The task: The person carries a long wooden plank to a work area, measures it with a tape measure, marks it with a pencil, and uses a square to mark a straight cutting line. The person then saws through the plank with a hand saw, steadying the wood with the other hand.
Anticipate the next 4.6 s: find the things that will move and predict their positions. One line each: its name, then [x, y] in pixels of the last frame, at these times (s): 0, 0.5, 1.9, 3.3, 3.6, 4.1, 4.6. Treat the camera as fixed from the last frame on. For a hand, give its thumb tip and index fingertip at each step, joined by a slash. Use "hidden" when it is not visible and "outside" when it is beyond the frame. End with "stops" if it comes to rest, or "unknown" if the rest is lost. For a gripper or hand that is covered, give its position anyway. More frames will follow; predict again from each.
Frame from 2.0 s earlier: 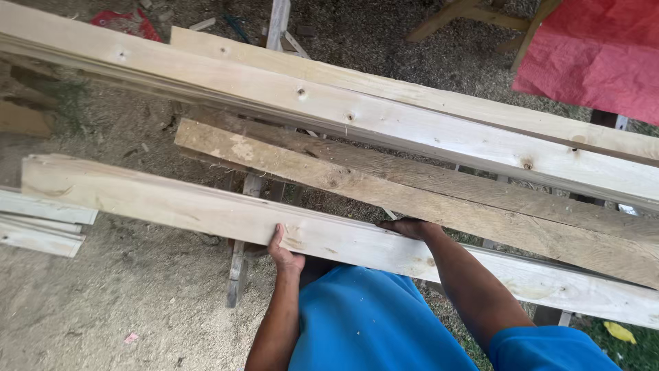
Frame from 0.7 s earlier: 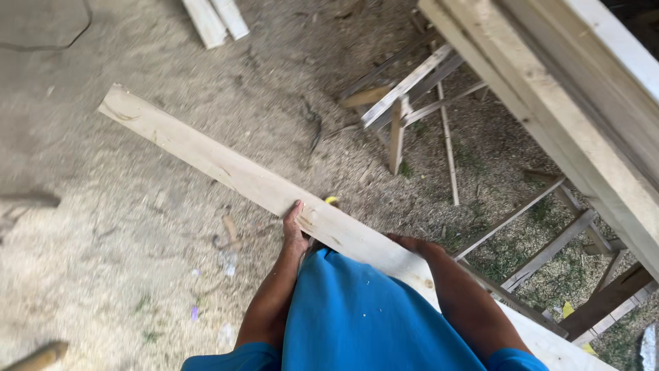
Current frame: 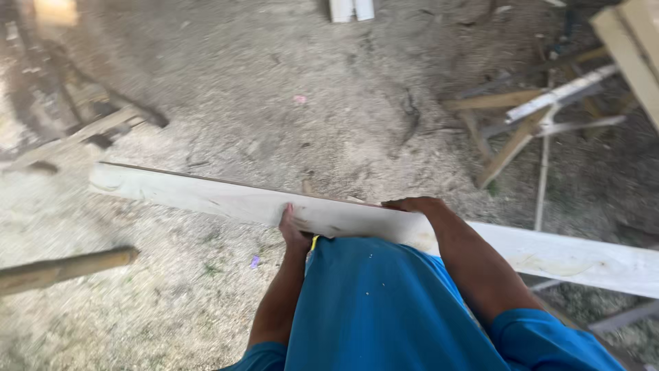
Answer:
bundle of long pale wooden planks: [366, 224] [339, 180] [258, 176] [97, 59] [75, 18] outside outside
left hand: [286, 200]/[295, 195] [246, 208]/[254, 197] [282, 295]/[275, 296] [119, 145]/[118, 148] [98, 103]/[90, 105] [38, 68]/[38, 71] [22, 15]/[19, 20]
right hand: [377, 206]/[382, 209] [331, 160]/[342, 156] [239, 204]/[250, 197] [73, 69]/[90, 73] [46, 19]/[71, 28] [22, 0]/[45, 7] outside

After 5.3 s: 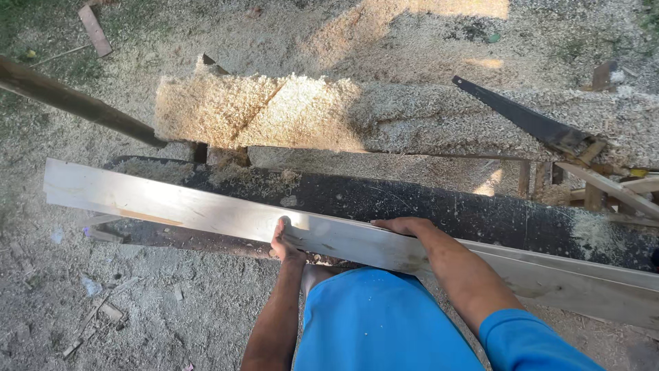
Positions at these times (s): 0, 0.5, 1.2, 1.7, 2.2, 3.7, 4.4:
bundle of long pale wooden planks: [366, 245] [361, 244] [351, 236] [386, 235] [405, 243] [485, 258] [454, 257]
green and black tape measure: outside outside outside outside outside hidden [639, 245]
left hand: [276, 219]/[283, 212] [269, 213]/[278, 207] [269, 210]/[276, 220] [337, 220]/[330, 241] [477, 277]/[463, 244] outside/[638, 233] [628, 233]/[616, 223]
right hand: [371, 223]/[382, 232] [366, 222]/[381, 228] [363, 267]/[366, 213] [428, 262]/[441, 229] [513, 293]/[550, 269] outside outside/[657, 244]

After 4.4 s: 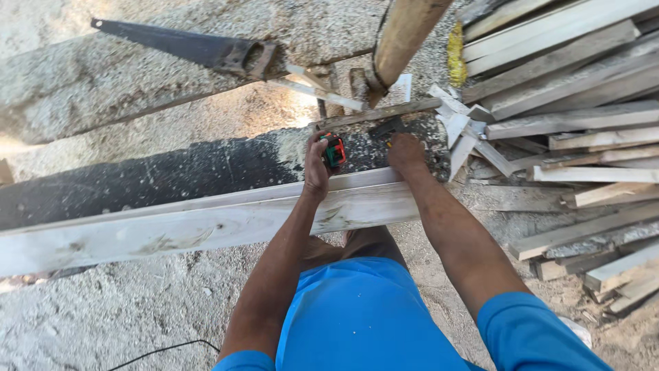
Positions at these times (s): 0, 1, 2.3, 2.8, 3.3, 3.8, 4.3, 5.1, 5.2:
green and black tape measure: [334, 151] [326, 181] [332, 199] [330, 198] stops
yellow pencil: [389, 144] hidden [432, 181] [437, 192] [426, 203] [426, 206] [422, 204] stops
left hand: [323, 142]/[326, 132] [317, 160]/[333, 172] [344, 198]/[319, 189] [344, 201]/[318, 190] [342, 201]/[313, 189] stops
right hand: [389, 139]/[392, 137] [384, 135]/[385, 122] [426, 180]/[427, 176] [454, 178]/[437, 184] [419, 199]/[424, 194] [418, 199]/[426, 198] [416, 199]/[425, 197] stops

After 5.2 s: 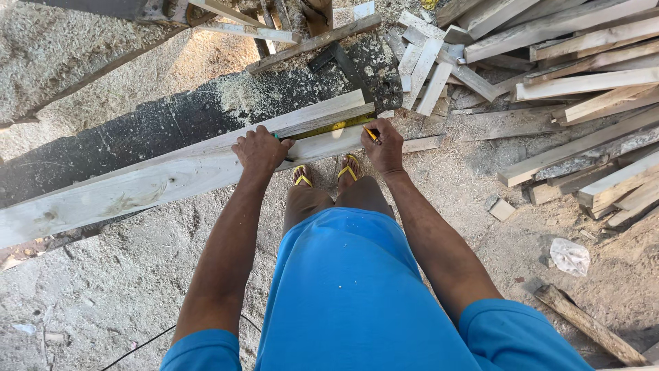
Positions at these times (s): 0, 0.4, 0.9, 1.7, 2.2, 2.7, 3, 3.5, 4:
green and black tape measure: [276, 142] [274, 140] [274, 141] [160, 175] [73, 201] [7, 212] outside outside outside
yellow pencil: [371, 135] [372, 135] [374, 138] [223, 173] [112, 194] [17, 215] outside outside outside
left hand: [293, 143]/[264, 137] [294, 144]/[264, 139] [294, 144]/[264, 138] [170, 173]/[145, 165] [79, 196]/[54, 190] [11, 210]/outside outside outside outside
right hand: [363, 132]/[369, 127] [362, 129]/[368, 127] [366, 133]/[371, 130] [216, 173]/[216, 167] [108, 198]/[106, 192] [11, 217]/[9, 212] outside outside outside

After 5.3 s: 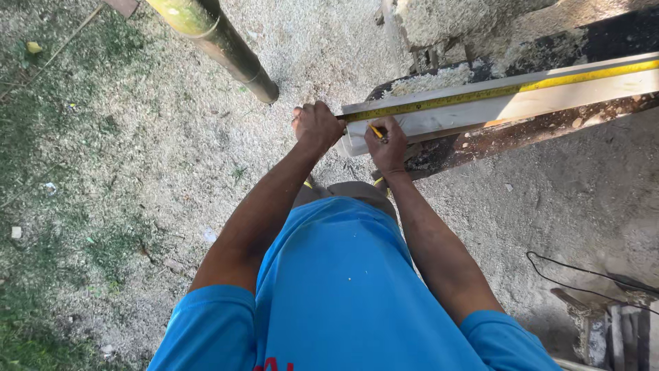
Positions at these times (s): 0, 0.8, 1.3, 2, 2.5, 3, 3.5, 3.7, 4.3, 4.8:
green and black tape measure: [332, 123] [338, 120] [332, 119] [334, 119] [333, 119] [333, 119] [332, 117] [331, 117] [378, 138] [483, 164]
yellow pencil: [378, 133] [394, 128] [392, 130] [392, 129] [407, 127] [405, 125] [405, 124] [406, 124] [449, 154] [544, 196]
left hand: [345, 124]/[319, 113] [354, 122]/[322, 113] [351, 125]/[319, 116] [352, 124]/[317, 115] [352, 124]/[319, 115] [352, 123]/[318, 114] [352, 122]/[318, 114] [350, 123]/[317, 114] [409, 129]/[388, 134] [509, 163]/[491, 164]
right hand: [367, 127]/[375, 124] [386, 124]/[394, 121] [382, 127]/[390, 123] [381, 126]/[390, 124] [398, 123]/[406, 122] [396, 121]/[405, 120] [396, 120]/[405, 120] [395, 120]/[405, 119] [448, 146]/[440, 145] [549, 179]/[540, 179]

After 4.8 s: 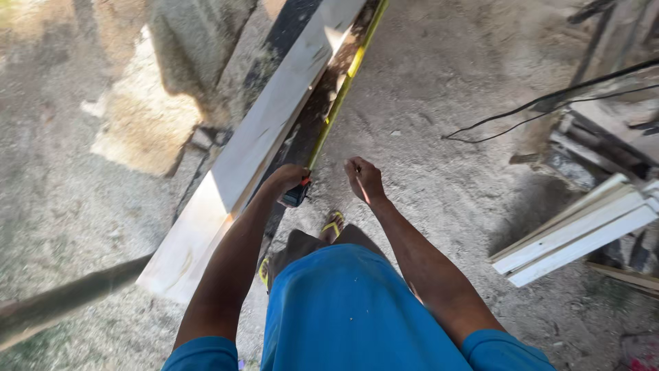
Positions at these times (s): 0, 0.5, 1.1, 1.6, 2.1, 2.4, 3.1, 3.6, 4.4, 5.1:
bundle of long pale wooden planks: [329, 26] [329, 26] [329, 26] [329, 26] [329, 26] [329, 26] [329, 26] [329, 26] outside outside
green and black tape measure: [295, 193] [339, 145] [371, 78] outside outside outside outside stops
yellow pencil: [356, 168] [387, 113] [404, 42] outside outside outside outside hidden hidden outside
left hand: [314, 170]/[309, 179] [357, 129]/[351, 132] [390, 62]/[380, 77] outside outside outside outside outside outside outside
right hand: [342, 157]/[344, 159] [373, 105]/[377, 109] [392, 36]/[399, 52] outside outside outside outside outside outside outside

